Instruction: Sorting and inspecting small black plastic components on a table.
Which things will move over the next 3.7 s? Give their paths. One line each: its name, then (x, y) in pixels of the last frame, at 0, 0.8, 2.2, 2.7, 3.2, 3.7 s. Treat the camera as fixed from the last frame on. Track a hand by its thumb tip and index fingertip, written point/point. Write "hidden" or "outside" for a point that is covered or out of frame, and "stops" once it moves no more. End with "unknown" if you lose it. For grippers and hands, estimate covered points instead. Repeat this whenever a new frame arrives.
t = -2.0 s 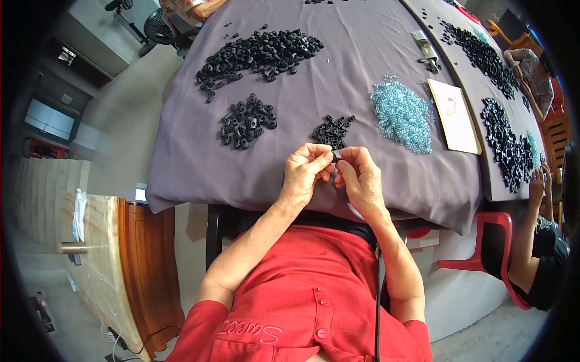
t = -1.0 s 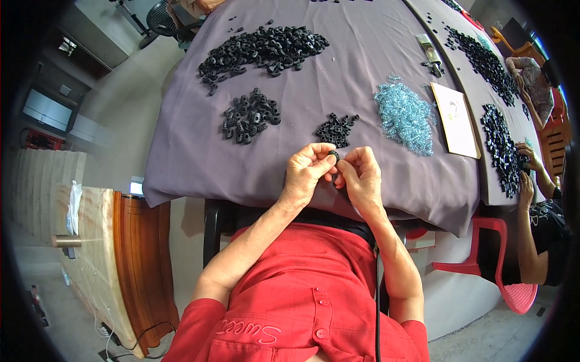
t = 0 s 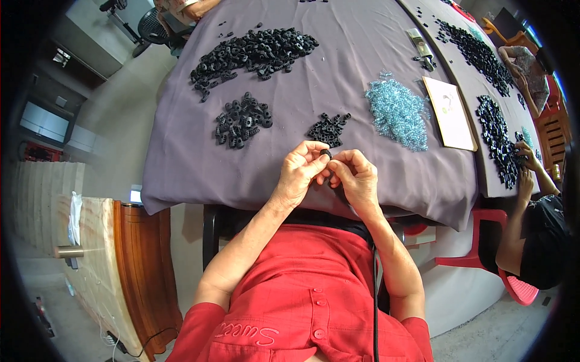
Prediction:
black plastic component: (325, 155) (330, 164) (328, 158) (329, 160) (326, 156) (333, 167)
right hand: (332, 162)/(334, 161) (322, 178)/(324, 149) (335, 161)/(334, 157) (336, 162)/(339, 163) (328, 165)/(331, 158) (326, 179)/(329, 159)

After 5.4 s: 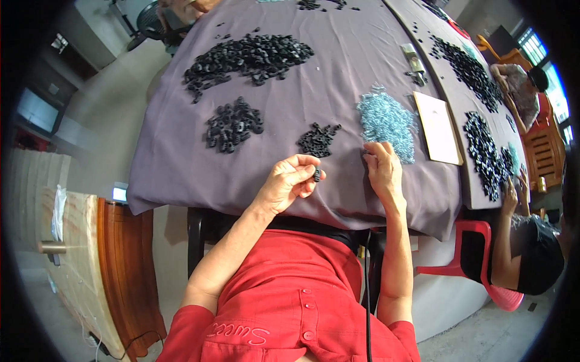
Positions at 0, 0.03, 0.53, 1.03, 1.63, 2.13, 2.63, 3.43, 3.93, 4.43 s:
black plastic component: (316, 174) (317, 174) hidden hidden (198, 162) stops
left hand: (311, 165)/(318, 161) (312, 165)/(319, 161) (252, 156)/(251, 151) (219, 158)/(214, 145) (342, 162)/(347, 154) (343, 160)/(342, 159) (341, 154)/(338, 161) (260, 137)/(257, 131) (239, 136)/(238, 127) (232, 139)/(229, 132)
right hand: (370, 156)/(370, 152) (370, 155)/(369, 152) (369, 155)/(369, 151) (364, 151)/(363, 149) (351, 157)/(350, 159) (353, 160)/(349, 153) (361, 156)/(361, 147) (349, 158)/(349, 158) (346, 159)/(346, 158) (345, 160)/(345, 158)

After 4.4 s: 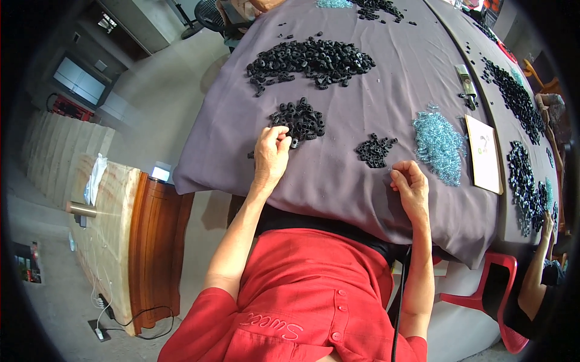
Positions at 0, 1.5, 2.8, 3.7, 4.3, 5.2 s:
black plastic component: (294, 143) (374, 174) (359, 162) (364, 169) (366, 169) (368, 177)
small black plastic insert: hidden hidden (394, 146) (367, 171) hidden hidden
left hand: (287, 138)/(285, 130) (368, 174)/(370, 169) (356, 160)/(363, 158) (360, 162)/(361, 163) (362, 168)/(362, 166) (366, 169)/(368, 158)
right hand: (394, 172)/(394, 170) (382, 176)/(382, 171) (396, 151)/(398, 147) (369, 173)/(371, 168) (366, 178)/(371, 175) (356, 188)/(363, 168)

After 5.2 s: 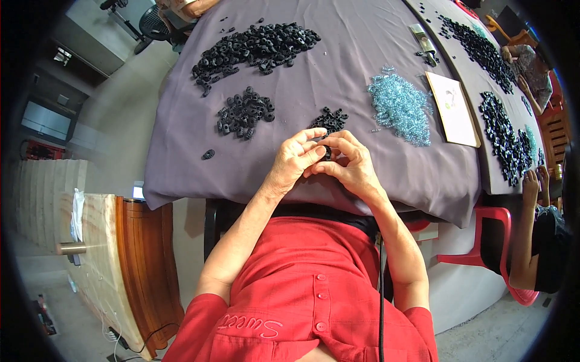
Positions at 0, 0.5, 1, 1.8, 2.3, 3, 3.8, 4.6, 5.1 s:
black plastic component: (326, 153) (324, 153) (321, 156) (241, 157) (207, 158) stops
black plastic component: hidden hidden hidden hidden hidden hidden (273, 116) (324, 140) (333, 144)
left hand: (324, 145)/(325, 134) (320, 144)/(322, 134) (319, 146)/(324, 142) (212, 156)/(211, 150) (216, 154)/(209, 151) (263, 137)/(262, 133) (273, 121)/(272, 115) (320, 144)/(326, 136) (329, 148)/(337, 141)
right hand: (317, 166)/(320, 144) (320, 163)/(323, 139) (380, 133)/(381, 129) (376, 133)/(379, 131) (375, 134)/(378, 131) (375, 134)/(378, 131) (377, 133)/(379, 130) (344, 144)/(341, 139) (346, 149)/(343, 144)

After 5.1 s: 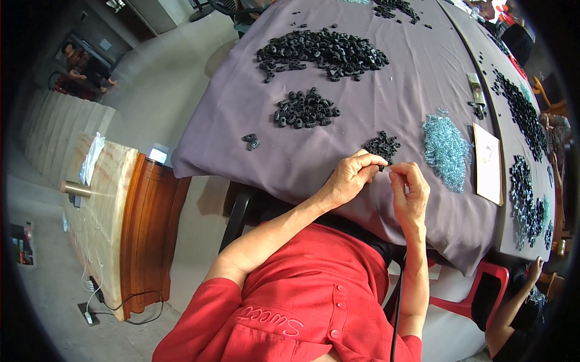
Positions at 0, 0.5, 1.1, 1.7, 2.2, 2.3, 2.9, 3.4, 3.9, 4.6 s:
black plastic component: (382, 167) (381, 170) (380, 174) (380, 173) (372, 166) (371, 164) (362, 156) stops
left hand: (377, 170)/(386, 165) (380, 168)/(388, 166) (378, 172)/(382, 170) (378, 169)/(384, 172) (375, 160)/(382, 160) (365, 148)/(372, 149) (356, 150)/(362, 149) stops
right hand: (393, 175)/(392, 171) (389, 177)/(390, 172) (385, 180)/(387, 178) (379, 177)/(387, 178) (378, 182)/(386, 183) (381, 182)/(387, 183) (412, 169)/(412, 165) (404, 172)/(406, 170) (394, 167)/(395, 165) (405, 162)/(406, 159)

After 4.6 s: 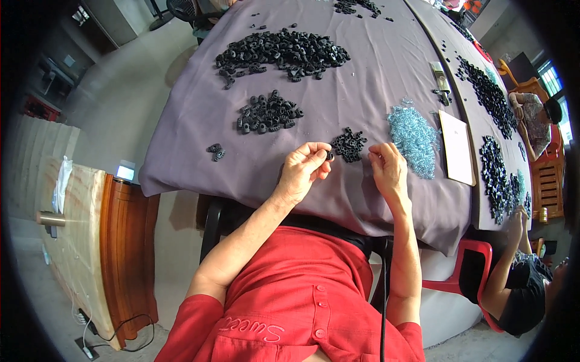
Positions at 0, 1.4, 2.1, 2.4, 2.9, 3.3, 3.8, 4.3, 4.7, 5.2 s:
black plastic component: (330, 156) (334, 159) (337, 163) (336, 163) (337, 164) (339, 166) (338, 162) (340, 164) (333, 169) (338, 171)
left hand: (322, 150)/(328, 148) (329, 156)/(332, 153) (332, 158)/(336, 157) (332, 158)/(337, 158) (333, 161)/(336, 159) (334, 164)/(338, 161) (334, 161)/(337, 156) (336, 162)/(337, 158) (331, 160)/(332, 148) (337, 165)/(340, 155)
right hand: (373, 156)/(374, 153) (355, 160)/(353, 152) (341, 166)/(342, 164) (341, 169)/(343, 162) (339, 170)/(343, 167) (338, 173)/(345, 171) (341, 168)/(343, 164) (340, 170)/(345, 165) (331, 182)/(335, 161) (327, 182)/(335, 162)

